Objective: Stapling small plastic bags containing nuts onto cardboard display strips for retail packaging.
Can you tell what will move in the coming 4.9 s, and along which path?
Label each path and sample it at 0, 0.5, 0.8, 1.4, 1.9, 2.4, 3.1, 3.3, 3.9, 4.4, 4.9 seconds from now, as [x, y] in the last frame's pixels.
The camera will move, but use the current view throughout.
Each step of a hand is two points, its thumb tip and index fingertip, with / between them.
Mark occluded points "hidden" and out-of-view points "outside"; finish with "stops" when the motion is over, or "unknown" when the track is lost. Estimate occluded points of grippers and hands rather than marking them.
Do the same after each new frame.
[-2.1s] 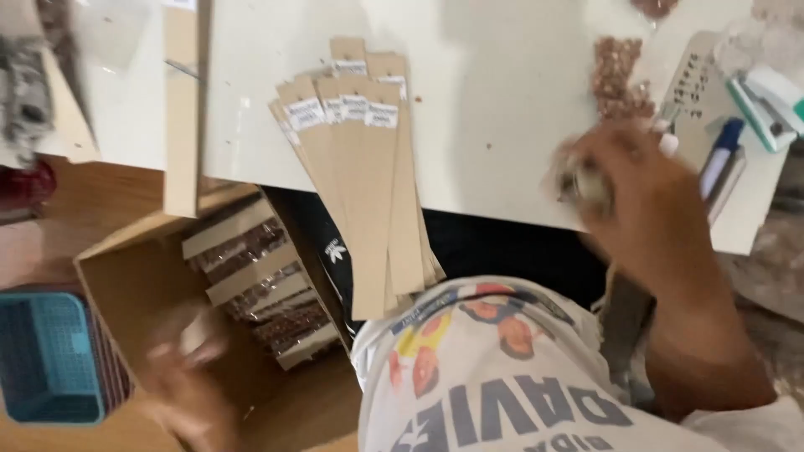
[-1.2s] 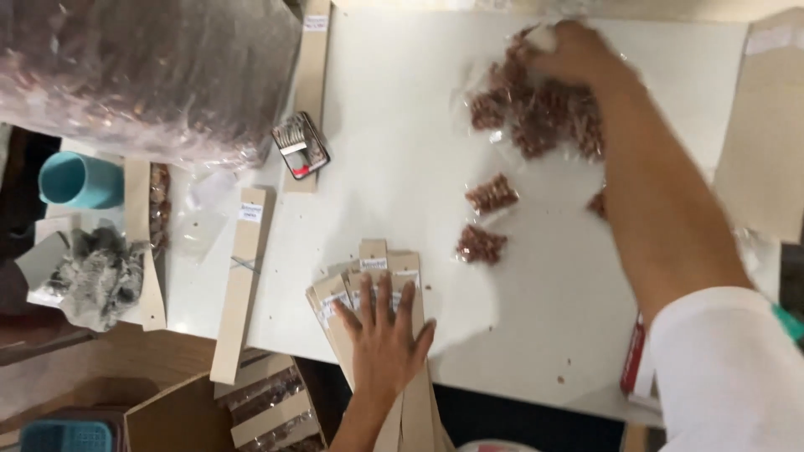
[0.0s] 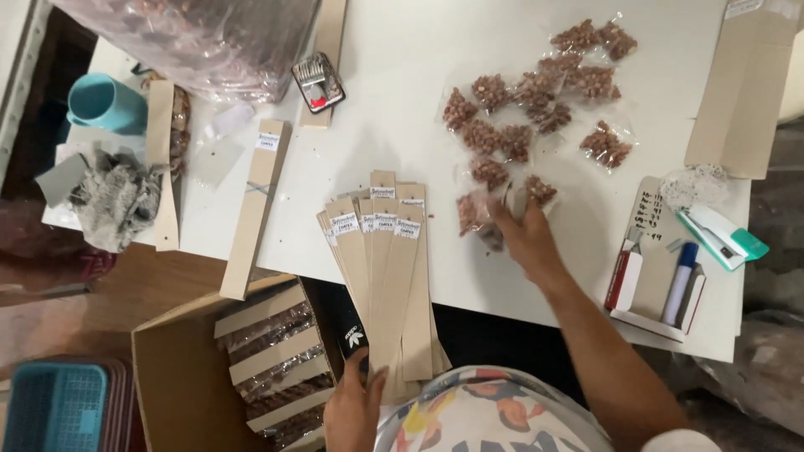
beige metal stapler: [515, 203] [487, 253] [499, 248] [477, 212] [492, 165] [449, 160] [453, 192] [446, 177] [452, 186] [476, 211] [481, 200]
labelled cardboard strip: [392, 308] [367, 305] [329, 238] [412, 119] [414, 122] [429, 135] [394, 128] [398, 125] [335, 118] [339, 121] [425, 127]
small bag of nuts: [474, 212] [474, 212] [468, 225] [445, 236] [439, 225] [425, 221] hidden hidden hidden hidden hidden
small bag of nuts: [489, 173] [489, 173] [489, 173] [489, 173] [489, 173] [489, 173] [426, 230] [426, 221] [425, 231] [412, 227] hidden
small bag of nuts: [480, 137] [480, 137] [480, 137] [480, 137] [480, 137] [480, 137] [480, 137] [480, 137] [480, 137] [481, 166] [445, 227]
left hand: [385, 375]/[362, 352] [353, 375]/[347, 376] [341, 351]/[333, 341] [419, 216]/[438, 200] [420, 195]/[431, 186] [416, 219]/[401, 197] [394, 201]/[411, 206] [415, 200]/[425, 217] [407, 211]/[404, 217] [391, 204]/[386, 195] [421, 204]/[424, 200]
right hand: [494, 204]/[495, 210] [499, 251]/[484, 239] [498, 253]/[491, 230] [462, 219]/[455, 199] [440, 176]/[456, 155] [458, 126]/[425, 169] [434, 213]/[441, 198] [418, 191]/[433, 176] [448, 170]/[460, 167] [489, 187]/[484, 181] [463, 213]/[479, 214]

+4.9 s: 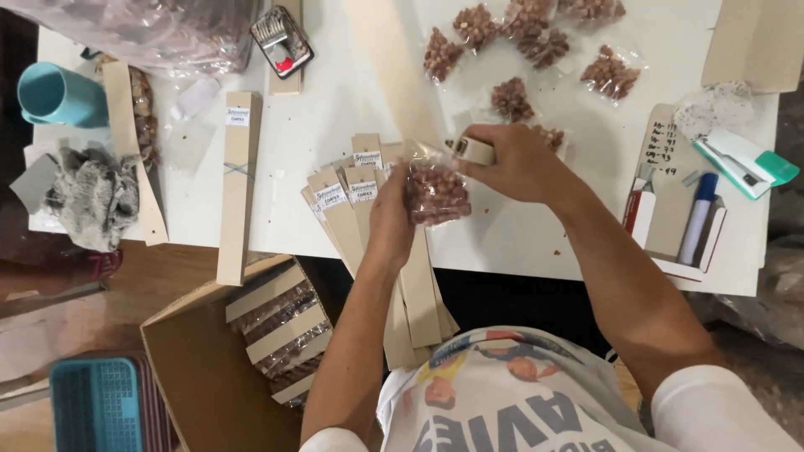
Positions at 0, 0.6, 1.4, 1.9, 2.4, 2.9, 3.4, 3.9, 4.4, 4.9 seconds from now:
beige metal stapler: [472, 151] [458, 110] [545, 115] [480, 132] [499, 132] [540, 147] [495, 96] [568, 98] [460, 218] [504, 87]
labelled cardboard strip: [404, 75] [420, 79] [400, 94] [427, 93] [487, 102] [446, 109] [455, 107] [429, 105] [453, 100] [477, 106]
small bag of nuts: hidden hidden hidden hidden hidden [472, 233] [472, 226] [476, 229] [479, 233] [487, 223]
small bag of nuts: [511, 99] [511, 99] [514, 112] [457, 188] [482, 199] [462, 191] hidden hidden hidden hidden
small bag of nuts: [546, 139] [546, 139] [546, 139] [546, 139] [546, 139] [531, 174] [472, 177] [464, 176] hidden hidden
small bag of nuts: [611, 74] [611, 74] [611, 74] [611, 74] [611, 74] [611, 74] [611, 74] [615, 58] [458, 157] [486, 169]
left hand: [406, 163]/[412, 159] [436, 179]/[449, 173] [422, 175]/[419, 167] [441, 169]/[454, 184] [466, 182]/[473, 175] [439, 158]/[431, 153] [453, 155]/[442, 189] [447, 153]/[452, 167] [432, 134]/[452, 164] [474, 156]/[468, 173]
right hand: [453, 169]/[472, 167] [450, 74]/[446, 120] [532, 119]/[540, 106] [450, 155]/[467, 145] [489, 108]/[506, 119] [503, 165]/[507, 158] [464, 91]/[465, 109] [552, 96]/[579, 84] [455, 181]/[466, 185] [513, 44]/[474, 80]

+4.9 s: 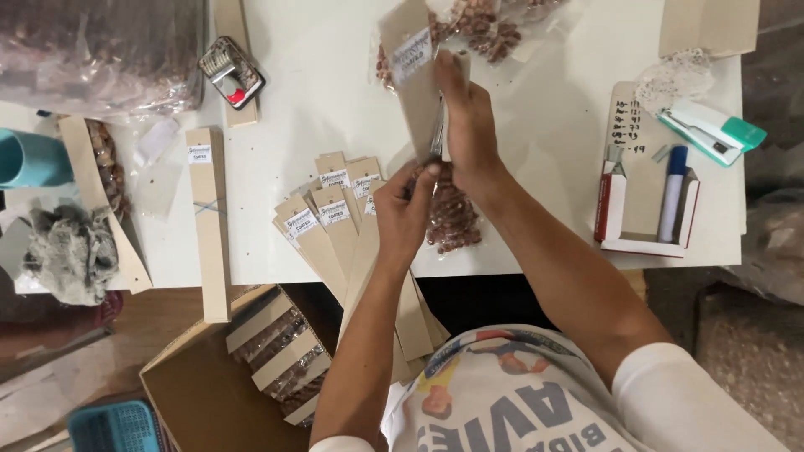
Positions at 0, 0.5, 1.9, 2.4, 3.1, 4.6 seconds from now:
beige metal stapler: [446, 100] [524, 54] [549, 31] [438, 66] outside [419, 79]
labelled cardboard strip: [427, 119] [390, 132] [408, 150] [423, 149] [409, 167] [422, 175]
small bag of nuts: [455, 235] [455, 240] [469, 251] [468, 254] [475, 261] [470, 266]
small bag of nuts: [443, 182] [419, 175] hidden hidden hidden hidden
small bag of nuts: [496, 41] [499, 37] [425, 172] hidden hidden hidden
small bag of nuts: [474, 18] [474, 18] [484, 83] [431, 158] [414, 167] hidden
left hand: [432, 170]/[430, 186] [396, 157]/[394, 147] [392, 150]/[387, 144] [405, 148]/[420, 171] [391, 157]/[404, 155] [391, 157]/[407, 180]
right hand: [445, 59]/[418, 95] [541, 49]/[526, 28] [516, 49]/[521, 25] [401, 97]/[411, 95] [566, 10]/[601, 3] [398, 61]/[398, 82]

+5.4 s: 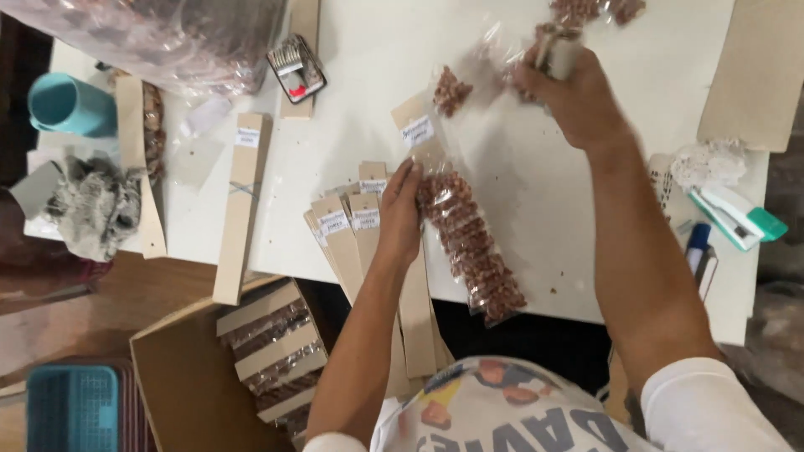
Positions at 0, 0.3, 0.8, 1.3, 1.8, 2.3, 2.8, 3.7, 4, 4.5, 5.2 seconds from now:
beige metal stapler: [557, 55] [481, 123] [476, 101] [475, 128] [541, 319] [490, 305] [526, 261] [549, 229] [486, 143] [464, 97] [520, 44]
labelled cardboard strip: [454, 207] [465, 206] [464, 215] [481, 226] [451, 213] [441, 209] [451, 219] [286, 384] [283, 392] stops
labelled cardboard strip: hidden hidden hidden hidden hidden hidden hidden [381, 297] [381, 297] [385, 294] [338, 262]
small bag of nuts: [499, 303] [500, 305] [499, 304] [505, 309] [502, 306] [485, 289] [493, 309] hidden hidden hidden hidden
small bag of nuts: [502, 73] [447, 176] [457, 186] [478, 194] [431, 173] [429, 176] [443, 182] hidden hidden hidden hidden
left hand: [417, 166]/[410, 157] [412, 161]/[447, 162] [428, 174]/[442, 194] [462, 186]/[474, 183] [409, 159]/[418, 161] [406, 161]/[419, 162] [406, 179]/[419, 173] [303, 391]/[312, 387] [300, 356]/[302, 340] [356, 350]/[345, 340] [338, 326]/[342, 326]
right hand: [508, 57]/[533, 66] [467, 141]/[489, 141] [457, 73]/[444, 102] [483, 85]/[466, 136] [521, 294]/[524, 276] [491, 299]/[489, 279] [507, 267]/[505, 260] [518, 210]/[521, 222] [463, 140]/[481, 134] [487, 124]/[485, 117] [520, 51]/[515, 34]

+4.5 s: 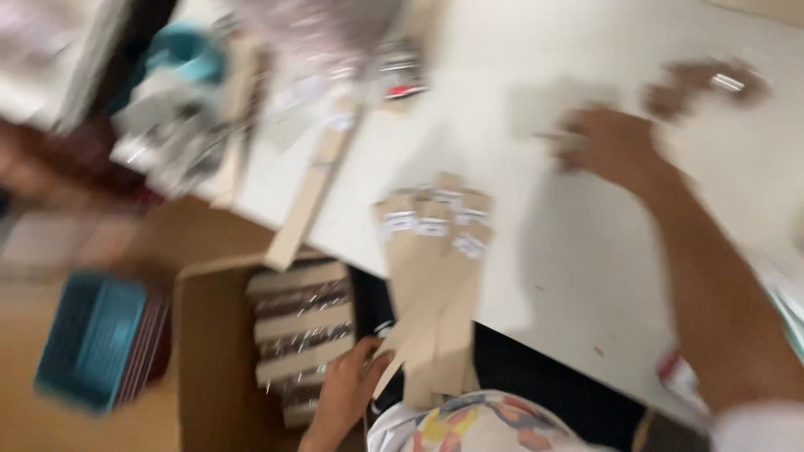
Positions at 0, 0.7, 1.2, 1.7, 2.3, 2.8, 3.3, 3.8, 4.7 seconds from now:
beige metal stapler: [563, 141] [629, 103] [662, 196] [536, 299] [649, 221] [520, 335] [531, 314] [531, 308] [528, 305]
labelled cardboard strip: [430, 308] [396, 264] [390, 252] [409, 239] [404, 254] [455, 305] [457, 319] stops
small bag of nuts: [548, 135] [548, 135] [548, 135] [538, 262] [543, 273] [509, 282] [514, 271] stops
small bag of nuts: hidden hidden [627, 245] [627, 245] [619, 219] [592, 200] stops
left hand: [389, 354]/[378, 341] [381, 326]/[382, 327] [374, 306]/[375, 309] [401, 294]/[388, 268] [389, 305]/[386, 279] [424, 369]/[415, 334] [461, 321]/[413, 275] [465, 316]/[428, 268] [467, 318]/[428, 269]
right hand: [578, 173]/[578, 165] [627, 110]/[626, 92] [632, 198]/[637, 191] [540, 304]/[551, 284] [655, 225]/[640, 212] [534, 330]/[521, 307] [537, 311]/[536, 292] stops

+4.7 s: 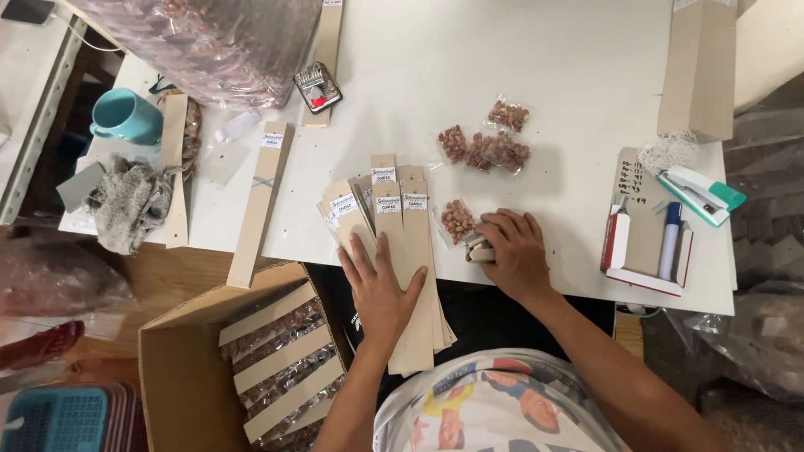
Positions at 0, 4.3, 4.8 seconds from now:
beige metal stapler: [480, 250] [512, 207] [512, 207]
small bag of nuts: [457, 221] [457, 221] [451, 132]
large clear sack of nut packets: hidden outside [618, 5]
left hand: [426, 269]/[379, 235] [500, 64]/[490, 61] [489, 185]/[466, 141]
right hand: [485, 253]/[478, 232] outside unknown

